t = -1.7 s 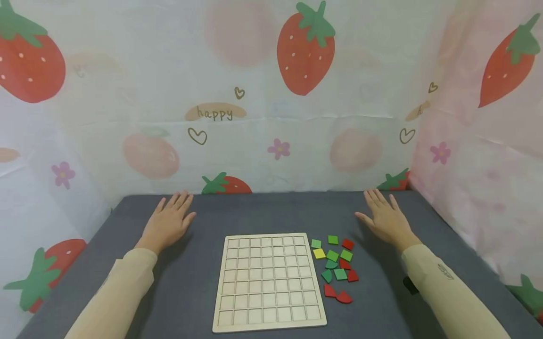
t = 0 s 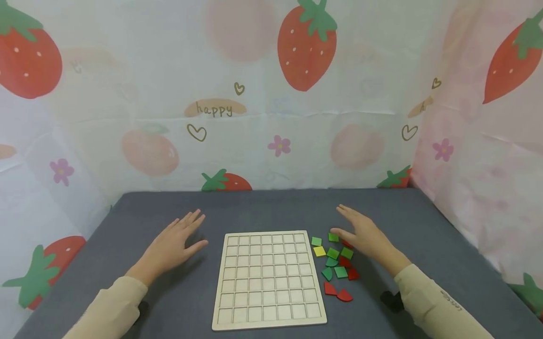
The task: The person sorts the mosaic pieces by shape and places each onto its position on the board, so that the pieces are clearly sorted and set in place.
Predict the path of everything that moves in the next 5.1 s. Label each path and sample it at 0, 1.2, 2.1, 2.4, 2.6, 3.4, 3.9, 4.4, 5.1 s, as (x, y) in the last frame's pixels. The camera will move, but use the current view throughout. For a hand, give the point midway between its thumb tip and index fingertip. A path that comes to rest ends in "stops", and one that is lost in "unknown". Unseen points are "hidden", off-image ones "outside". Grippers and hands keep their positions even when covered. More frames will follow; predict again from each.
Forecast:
light green square tile: (316, 241) (316, 241) (316, 241) (316, 241) (316, 242) (315, 245) (314, 246) (310, 243) (274, 248)
left hand: (206, 226) (216, 241) (225, 260) (223, 263) stops
right hand: (327, 216) (315, 221) (312, 225) (311, 230) (311, 233) (311, 240) (311, 239) (305, 233) (272, 239)

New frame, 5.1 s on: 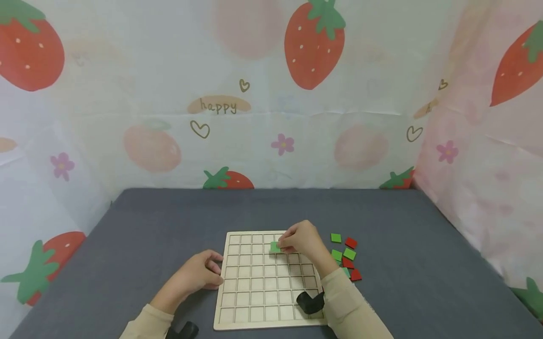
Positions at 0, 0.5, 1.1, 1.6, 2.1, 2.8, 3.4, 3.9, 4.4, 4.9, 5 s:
light green square tile: (277, 248) (257, 248) (239, 256) (234, 259) stops
right hand: (275, 238) (256, 239) (241, 246) (235, 248) (236, 249) (245, 239) (285, 222) (306, 217) (321, 221) (327, 223) (328, 225)

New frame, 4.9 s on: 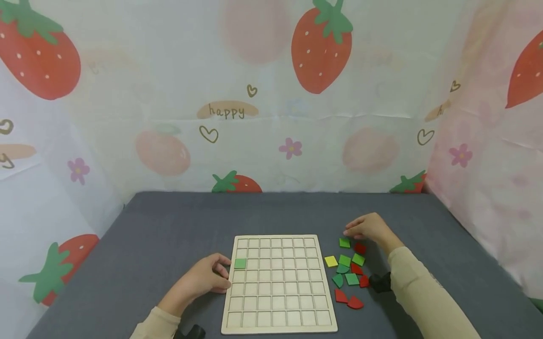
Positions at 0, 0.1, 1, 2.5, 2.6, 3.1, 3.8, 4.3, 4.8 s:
green square tile: (344, 243) (344, 243) (344, 243) (317, 242) (312, 242) (298, 249) (279, 254) (264, 258) (257, 261)
right hand: (336, 228) (336, 229) (336, 238) (310, 234) (307, 235) (294, 241) (275, 245) (264, 250) (257, 252)

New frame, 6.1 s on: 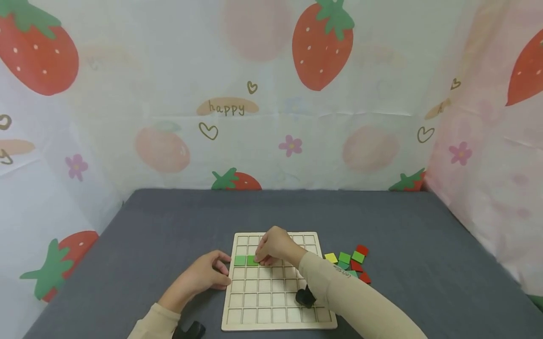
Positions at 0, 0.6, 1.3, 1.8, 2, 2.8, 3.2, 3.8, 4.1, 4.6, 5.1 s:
red square tile: (362, 250) (362, 250) (362, 250) (362, 250) (362, 250) (362, 250) (362, 252) (363, 253) (366, 254) (338, 243) (308, 247)
right hand: (253, 252) (279, 237) (312, 229) (337, 231) (344, 234) (353, 241) (354, 246) (354, 247) (356, 243) (330, 235) (303, 239)

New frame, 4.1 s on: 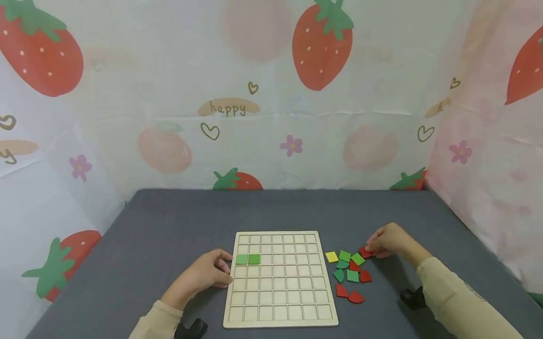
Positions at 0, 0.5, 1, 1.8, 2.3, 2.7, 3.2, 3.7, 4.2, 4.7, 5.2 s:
red square tile: (367, 252) (339, 242) (309, 245) (283, 254) (273, 255) (268, 256) stops
right hand: (356, 242) (331, 234) (304, 237) (280, 245) (272, 246) (268, 247) (267, 249) (267, 250) (270, 244) (303, 237) (327, 238)

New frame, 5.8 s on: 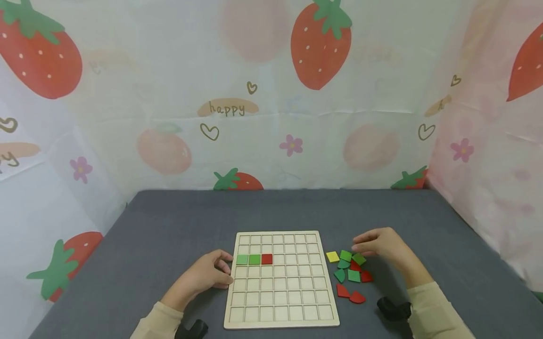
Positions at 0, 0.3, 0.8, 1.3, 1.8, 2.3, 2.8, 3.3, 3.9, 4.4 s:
green square tile: (359, 259) (359, 259) (360, 259) (360, 260) (362, 263) (363, 256) (344, 253) (314, 250) (293, 248) (284, 254)
right hand: (343, 240) (348, 241) (351, 247) (353, 252) (354, 255) (357, 248) (339, 245) (311, 243) (292, 239) (283, 245)

